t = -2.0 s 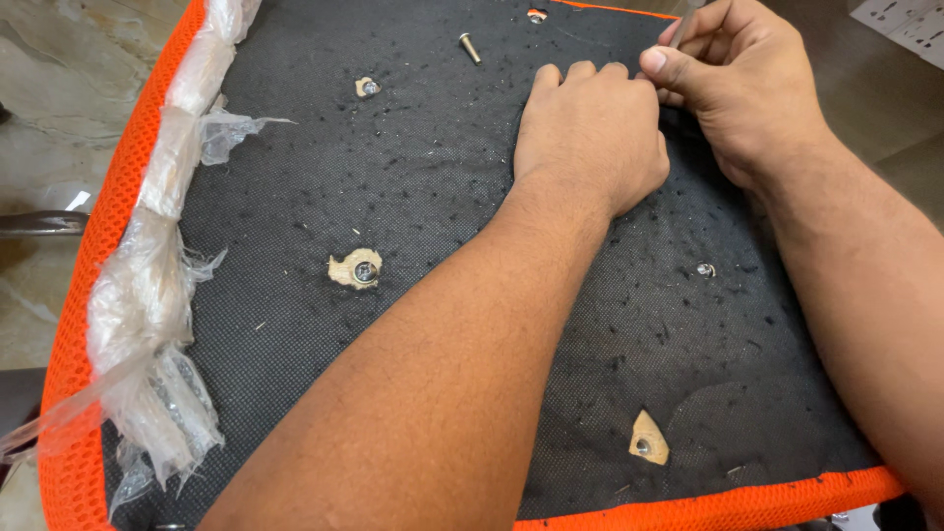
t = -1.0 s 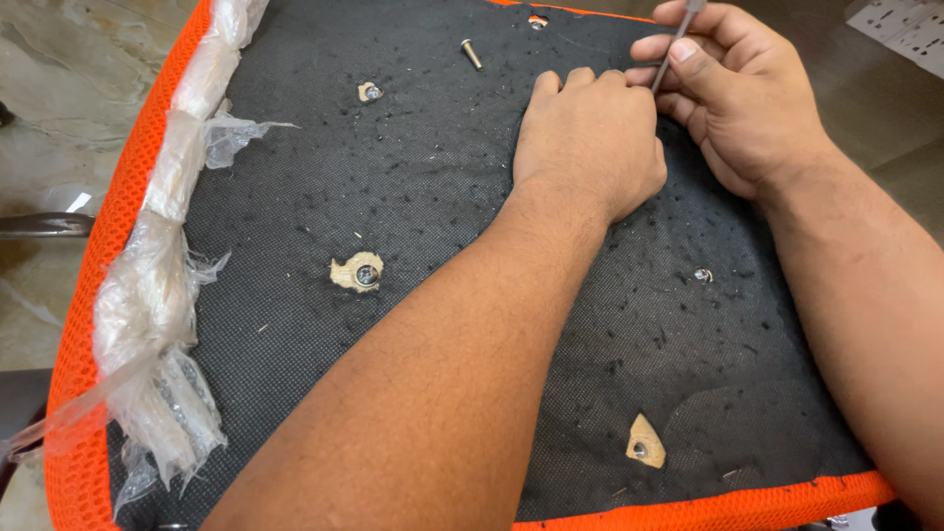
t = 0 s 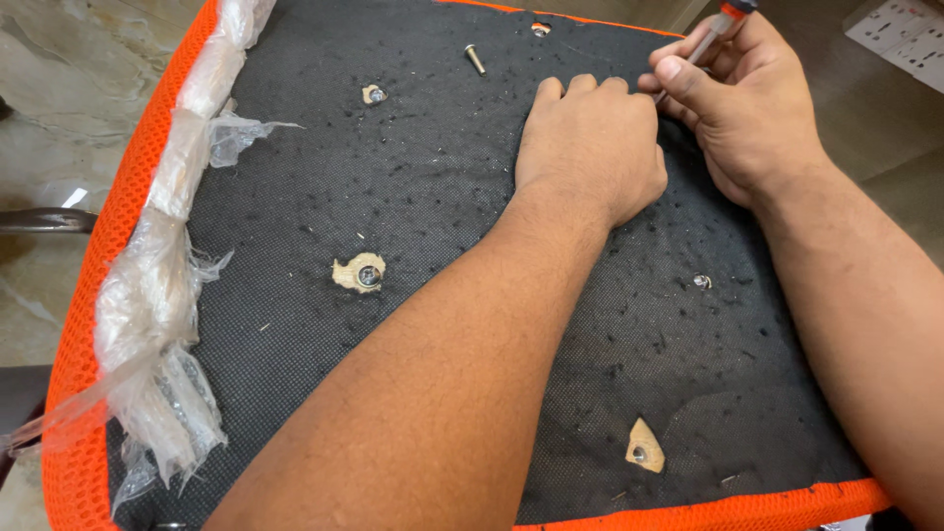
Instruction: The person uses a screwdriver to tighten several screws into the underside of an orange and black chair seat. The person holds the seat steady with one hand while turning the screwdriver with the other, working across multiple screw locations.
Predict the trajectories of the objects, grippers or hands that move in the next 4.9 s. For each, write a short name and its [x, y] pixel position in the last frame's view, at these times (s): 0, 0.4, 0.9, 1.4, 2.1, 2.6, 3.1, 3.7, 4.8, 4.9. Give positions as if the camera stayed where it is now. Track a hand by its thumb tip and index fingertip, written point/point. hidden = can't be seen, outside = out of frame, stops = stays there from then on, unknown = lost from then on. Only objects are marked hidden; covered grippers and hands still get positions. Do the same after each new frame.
red and black screwdriver: [717, 28] [710, 18] [665, 84] [720, 41] [744, 50] [718, 42] [724, 37] [724, 35] [707, 36] [704, 41]
left hand: [643, 147]/[620, 141] [640, 147]/[621, 137] [632, 154]/[632, 141] [636, 171]/[625, 160] [633, 177]/[612, 163] [628, 175]/[611, 156] [627, 175]/[607, 159] [628, 170]/[610, 151] [615, 173]/[592, 156] [615, 171]/[597, 153]
right hand: [666, 58]/[687, 40] [666, 56]/[676, 46] [679, 51]/[679, 42] [689, 72]/[692, 60] [681, 82]/[694, 67] [671, 87]/[678, 74] [678, 82]/[681, 64] [705, 72]/[697, 55] [664, 77]/[668, 73] [657, 80]/[669, 76]

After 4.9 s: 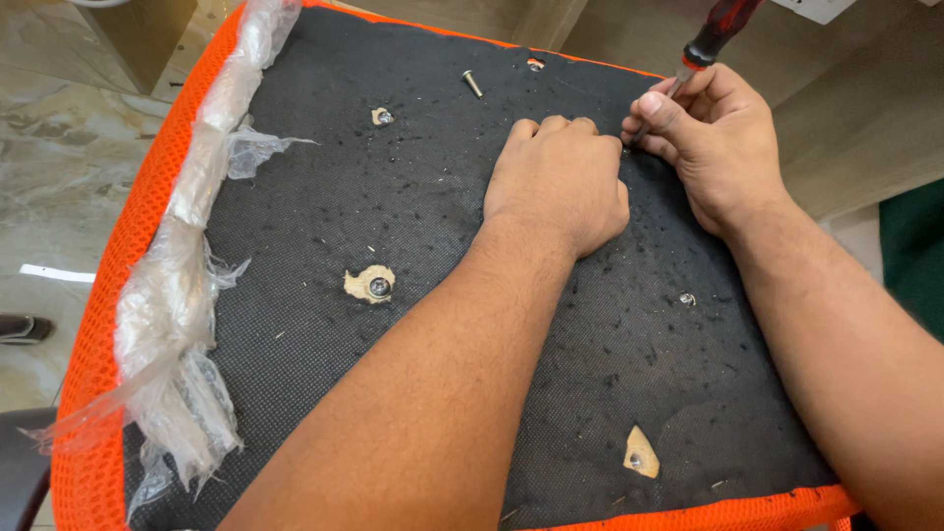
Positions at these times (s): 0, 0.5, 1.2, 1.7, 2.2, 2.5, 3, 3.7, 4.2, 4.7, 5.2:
right hand: [651, 98]/[662, 94] [650, 97]/[657, 88] [661, 97]/[652, 86] [660, 102]/[648, 87] [653, 108]/[649, 90] [654, 106]/[654, 88] [656, 102]/[644, 85] [646, 103]/[653, 96] [655, 104]/[649, 94] stops

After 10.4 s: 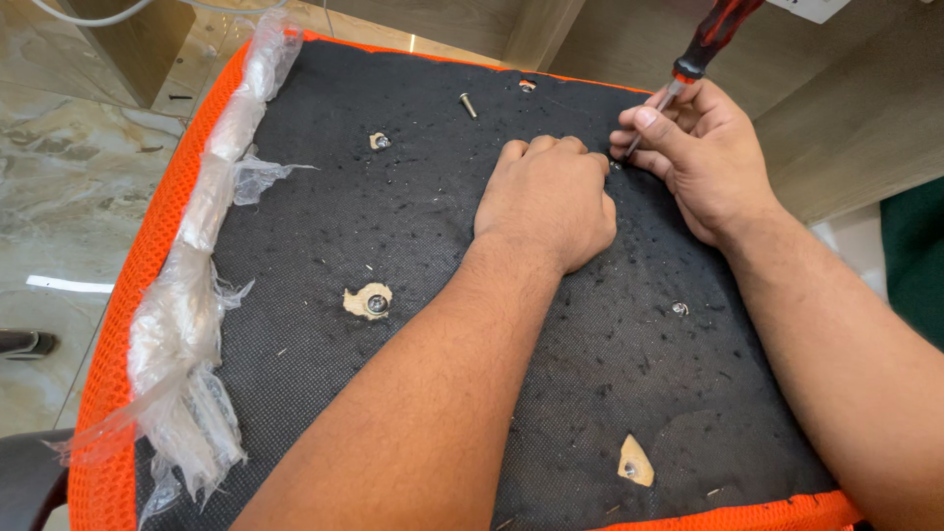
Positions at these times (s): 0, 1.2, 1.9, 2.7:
red and black screwdriver: [684, 77] [724, 92] [761, 96] [779, 106]
left hand: [599, 193]/[593, 171] [597, 213]/[594, 197] [590, 217]/[593, 197] [581, 223]/[584, 198]
right hand: [644, 114]/[650, 104] [675, 127]/[671, 120] [669, 140]/[670, 137] [691, 134]/[675, 142]

